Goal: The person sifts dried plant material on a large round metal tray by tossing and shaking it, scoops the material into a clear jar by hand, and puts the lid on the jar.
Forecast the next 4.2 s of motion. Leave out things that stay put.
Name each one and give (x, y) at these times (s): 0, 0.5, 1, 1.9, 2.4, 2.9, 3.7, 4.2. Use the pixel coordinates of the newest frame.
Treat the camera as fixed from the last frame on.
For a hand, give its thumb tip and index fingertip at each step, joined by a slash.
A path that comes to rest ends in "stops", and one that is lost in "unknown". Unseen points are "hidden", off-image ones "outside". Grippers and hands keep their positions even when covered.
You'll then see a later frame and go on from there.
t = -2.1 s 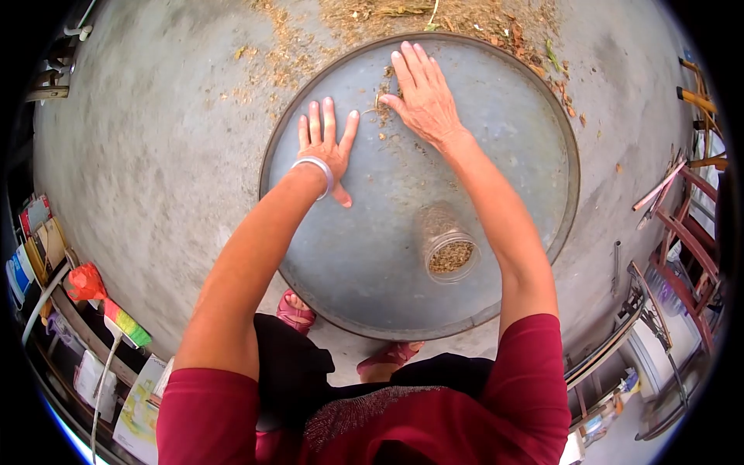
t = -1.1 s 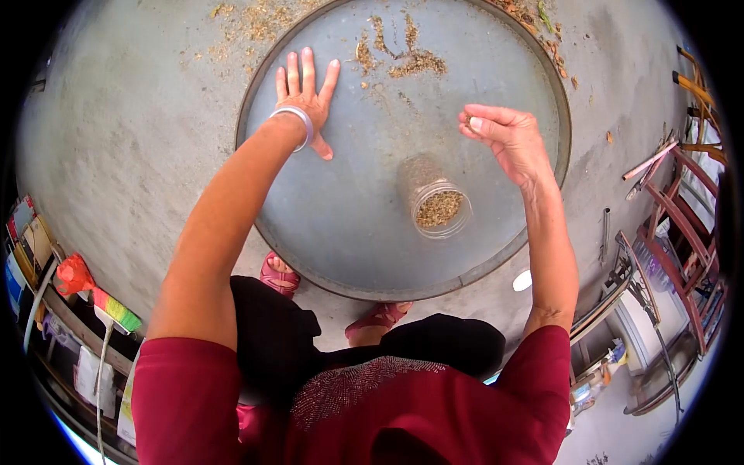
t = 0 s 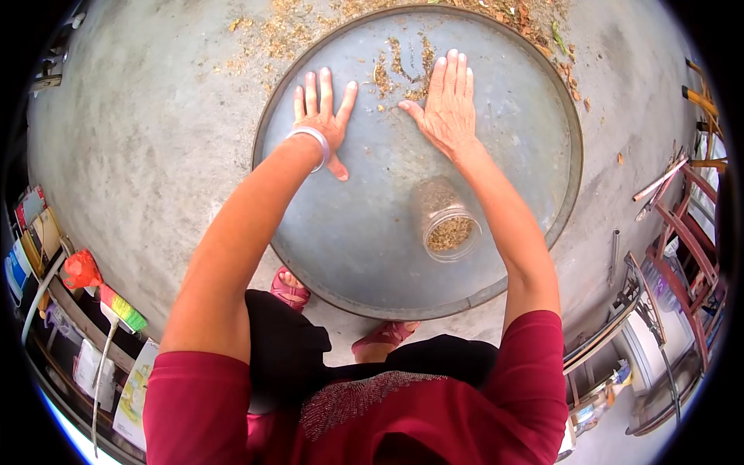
clear plastic jar: (445, 220) (445, 220) (445, 220) (445, 220) (442, 228) (527, 316) (513, 365) (503, 389)
small pile of dried plant material: (407, 72) (384, 74) (404, 77) (408, 88) stops
right hand: (401, 105)/(443, 61) (392, 98)/(394, 65) (419, 118)/(416, 113) (482, 254)/(479, 243) (434, 259)/(464, 228) (513, 326)/(547, 314) (527, 286)/(527, 284) (633, 332)/(621, 256)

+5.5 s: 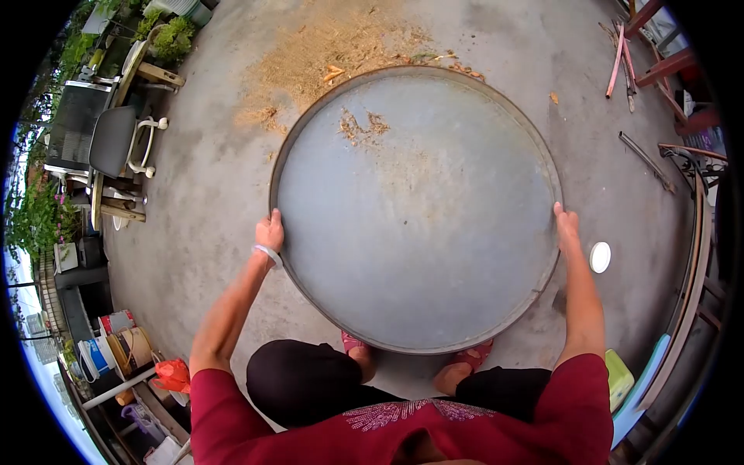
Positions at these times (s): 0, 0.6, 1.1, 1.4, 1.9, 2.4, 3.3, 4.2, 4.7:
large round metal tray: (416, 209) (383, 183) (349, 186) (342, 173) (332, 181) (355, 189) (384, 207) (398, 203) (419, 200)
small pile of dried plant material: (363, 128) (424, 37) (486, 94) (511, 127) (517, 161) (511, 145) (518, 156) (513, 150) (528, 147)
left hand: (276, 207)/(280, 219) (206, 175)/(209, 194) (167, 154)/(165, 170) (154, 138)/(154, 154) (131, 131)/(136, 143) (177, 144)/(177, 154) (230, 183)/(233, 190) (260, 199)/(260, 221) (292, 201)/(285, 215)
right hand: (558, 205)/(559, 213) (559, 191)/(554, 209) (527, 198)/(522, 211) (521, 205)/(514, 220) (520, 210)/(514, 225) (522, 206)/(521, 217) (533, 226)/(535, 232) (529, 192)/(535, 199) (549, 188)/(554, 195)

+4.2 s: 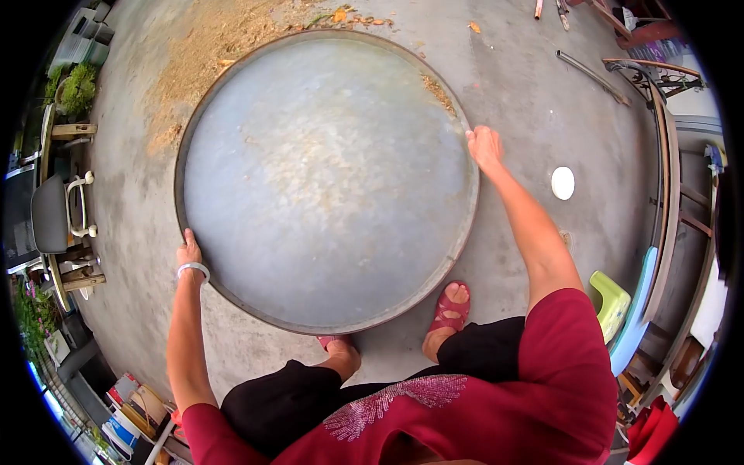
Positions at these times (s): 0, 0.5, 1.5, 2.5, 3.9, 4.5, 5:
large round metal tray: (327, 181) (345, 170) (387, 147) (387, 148) (399, 169) (398, 167) (366, 178)
small pile of dried plant material: (437, 92) (453, 85) (462, 86) (475, 98) (571, 238) hidden hidden
left hand: (187, 226)/(196, 247) (218, 216)/(218, 231) (423, 48)/(421, 47) (410, 27)/(410, 25) (426, 41)/(422, 33) (432, 48)/(428, 40) (247, 251)/(228, 267)
right hand: (467, 133)/(475, 139) (489, 124)/(496, 130) (483, 116)/(470, 115) (478, 75)/(471, 80) (570, 241)/(572, 233) (506, 193)/(502, 198) (501, 188)/(497, 189)

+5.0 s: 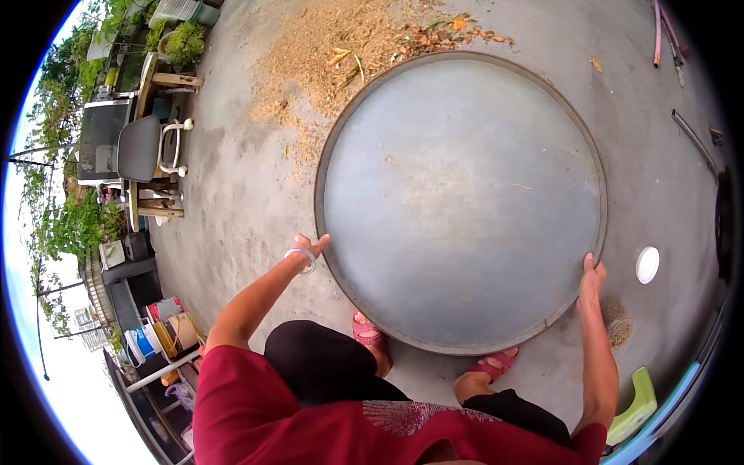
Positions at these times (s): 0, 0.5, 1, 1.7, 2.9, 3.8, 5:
large round metal tray: (462, 202) (446, 219) (410, 183) (431, 212) (487, 188) (499, 183) (440, 189)
left hand: (327, 237)/(304, 246) (316, 255)/(317, 255) (188, 184)/(192, 183) (243, 209)/(248, 206) (469, 102)/(468, 91) (617, 116)/(621, 120) (555, 211)/(561, 206)
right hand: (588, 255)/(584, 253) (600, 259)/(596, 264) (578, 239)/(568, 248) (578, 245)/(570, 263) (590, 224)/(580, 216) (618, 255)/(606, 233) (658, 288)/(669, 284)

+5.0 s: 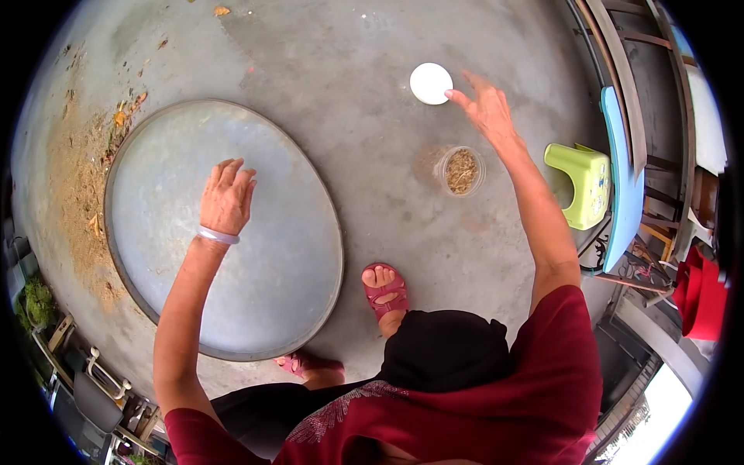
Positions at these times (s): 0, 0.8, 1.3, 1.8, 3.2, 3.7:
clear plastic jar: (455, 169) (455, 169) (435, 165) (252, 313) (235, 310) (226, 298)
white round jar lid: (431, 84) (467, 167) (455, 163) (245, 367) (217, 360) (218, 324)
left hand: (249, 182)/(249, 172) (235, 296)/(233, 291) (239, 316)/(238, 311) (183, 336)/(231, 303) (197, 307)/(228, 296) (182, 305)/(202, 289)
right hand: (450, 95)/(465, 75) (457, 195)/(489, 171) (440, 189)/(450, 138) (255, 398)/(194, 356) (258, 376)/(179, 374) (227, 344)/(184, 311)

